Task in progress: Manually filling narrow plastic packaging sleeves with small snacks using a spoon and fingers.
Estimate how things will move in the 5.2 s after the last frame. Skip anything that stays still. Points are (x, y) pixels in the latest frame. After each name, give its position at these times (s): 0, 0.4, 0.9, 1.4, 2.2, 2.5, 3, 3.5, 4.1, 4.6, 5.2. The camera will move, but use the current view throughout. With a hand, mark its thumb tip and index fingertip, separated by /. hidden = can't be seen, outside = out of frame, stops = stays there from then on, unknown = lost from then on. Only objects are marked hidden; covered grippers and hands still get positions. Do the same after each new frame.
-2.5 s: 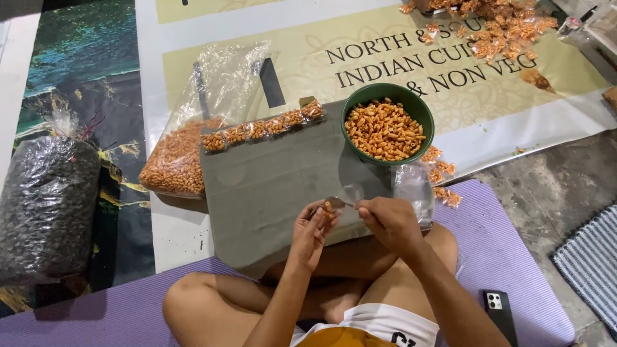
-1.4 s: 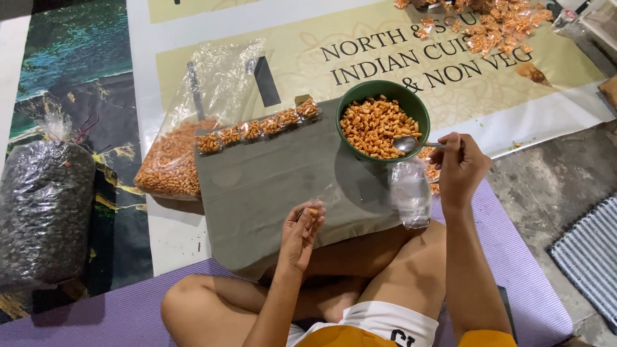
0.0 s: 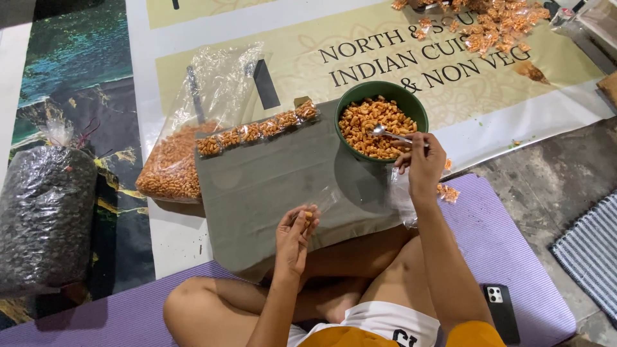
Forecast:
metal spoon: (396, 137) (395, 152) (360, 191) (345, 205) (339, 212) (340, 209) (402, 162) (396, 148) (387, 149) (396, 151) (352, 189)
right hand: (422, 133)/(408, 138) (438, 141)/(417, 151) (394, 175)/(379, 186) (360, 211)/(352, 210) (353, 214)/(348, 216) (355, 210)/(350, 214) (446, 154)/(432, 164) (409, 134)/(407, 145) (406, 144)/(398, 151) (436, 145)/(421, 151) (371, 182)/(366, 188)

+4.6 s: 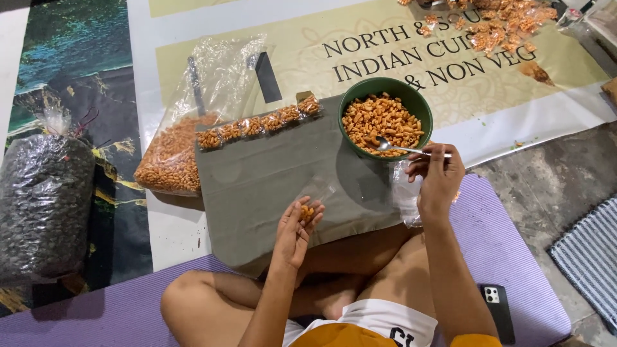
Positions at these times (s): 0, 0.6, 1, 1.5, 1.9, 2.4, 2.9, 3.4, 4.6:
metal spoon: (404, 149) (357, 187) (355, 201) (348, 211) (350, 210) (345, 212) (409, 165) (398, 145) (361, 172)
small clear sleeve of orange snacks: (308, 210) (316, 210) (323, 210) (328, 217) (325, 217) (324, 219) (312, 209) (305, 203) (308, 206)
left hand: (296, 205)/(306, 199) (304, 205)/(316, 198) (309, 206)/(322, 200) (318, 208)/(327, 203) (318, 210)/(325, 206) (318, 210)/(324, 207) (305, 206)/(308, 201) (301, 203)/(303, 194) (302, 200)/(306, 195)
right hand: (445, 144)/(429, 150) (378, 180)/(371, 186) (367, 205)/(360, 206) (358, 212)/(352, 216) (358, 216)/(353, 215) (351, 214)/(350, 215) (449, 163)/(433, 171) (405, 140)/(401, 147) (400, 157)/(383, 168)

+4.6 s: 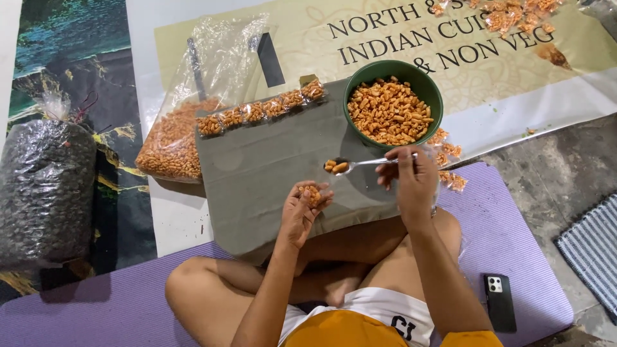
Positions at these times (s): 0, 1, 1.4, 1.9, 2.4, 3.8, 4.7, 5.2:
metal spoon: (366, 162) (353, 187) (354, 189) (393, 162) (402, 129) (391, 162) (360, 191) (354, 197)
small clear sleeve of orange snacks: (311, 196) (316, 192) (319, 192) (316, 194) (312, 194) (318, 195) (326, 197) (324, 197)
left hand: (305, 190)/(310, 184) (316, 194)/(317, 184) (317, 193)/(319, 188) (317, 194)/(319, 188) (312, 194)/(312, 188) (310, 194)/(311, 186) (320, 196)/(321, 186) (326, 200)/(323, 189)
right hand: (409, 147)/(390, 158) (368, 194)/(359, 191) (369, 195)/(360, 194) (377, 177)/(371, 180) (402, 130)/(394, 137) (433, 146)/(415, 158) (373, 207)/(368, 204) (360, 202)/(356, 202)

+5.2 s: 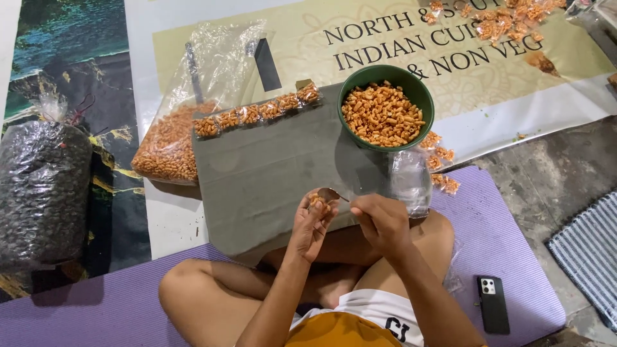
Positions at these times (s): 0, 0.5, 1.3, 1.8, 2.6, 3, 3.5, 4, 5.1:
metal spoon: (345, 200) (338, 202) (414, 148) (388, 140) (398, 153) (376, 178) (362, 187) (351, 194) (380, 134)
left hand: (319, 204)/(317, 193) (317, 203)/(316, 194) (307, 199)/(306, 192) (303, 201)/(304, 193) (304, 199)/(307, 192) (302, 197)/(307, 191) (304, 199)/(310, 194) (315, 201)/(316, 193) (317, 206)/(312, 203)
right hand: (350, 205)/(347, 205) (348, 205)/(346, 208) (434, 147)/(426, 159) (398, 133)/(393, 142) (447, 143)/(425, 153) (420, 164)/(401, 176) (372, 184)/(372, 189) (363, 197)/(362, 200) (329, 206)/(327, 205)

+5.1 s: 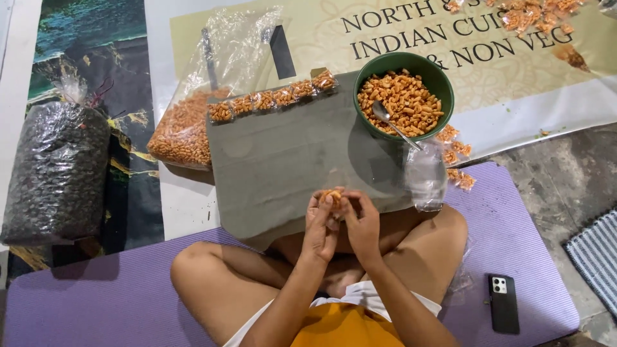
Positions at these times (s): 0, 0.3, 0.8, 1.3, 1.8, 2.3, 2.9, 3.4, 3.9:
small clear sleeve of orange snacks: (333, 198) (327, 201) (328, 206) (329, 208) (330, 208) (334, 209) (318, 203) (314, 198) (304, 199)
left hand: (328, 198)/(324, 195) (321, 193)/(320, 183) (324, 192)/(323, 185) (328, 193)/(328, 189) (321, 199)/(324, 192) (327, 215)/(329, 202) (309, 197)/(311, 206) (312, 193)/(311, 192) (305, 189)/(302, 192)
right hand: (341, 198)/(339, 197) (335, 193)/(333, 197) (332, 191)/(330, 197) (331, 194)/(330, 194) (335, 196)/(333, 190) (336, 196)/(336, 190) (333, 198)/(324, 198) (318, 198)/(317, 193) (308, 198)/(311, 192)

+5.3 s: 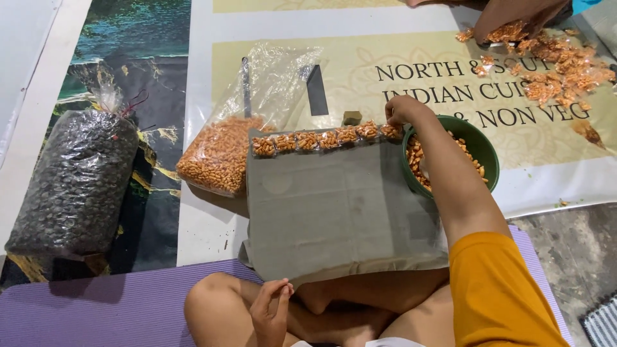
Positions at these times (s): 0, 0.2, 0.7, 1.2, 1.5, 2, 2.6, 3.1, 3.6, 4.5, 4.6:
empty clear plastic sleeve: hidden hidden hidden hidden hidden hidden hidden hidden (461, 241) (404, 261) (400, 262)
left hand: (288, 291)/(287, 282) (289, 291)/(289, 283) (291, 291)/(290, 283) (292, 289)/(292, 280) (293, 289)/(294, 280) (293, 289)/(294, 280) (293, 289)/(293, 280) (299, 290)/(299, 281) (328, 288)/(332, 281) (362, 294)/(363, 280) (378, 293)/(372, 264)
right hand: (393, 125)/(391, 122) (390, 127)/(388, 123) (376, 118)/(374, 113) (372, 123)/(374, 117) (392, 134)/(375, 116) (379, 145)/(374, 120) (387, 125)/(385, 118) (407, 130)/(408, 119) (462, 248)/(468, 237) (423, 261)/(418, 254) (415, 262)/(415, 258)

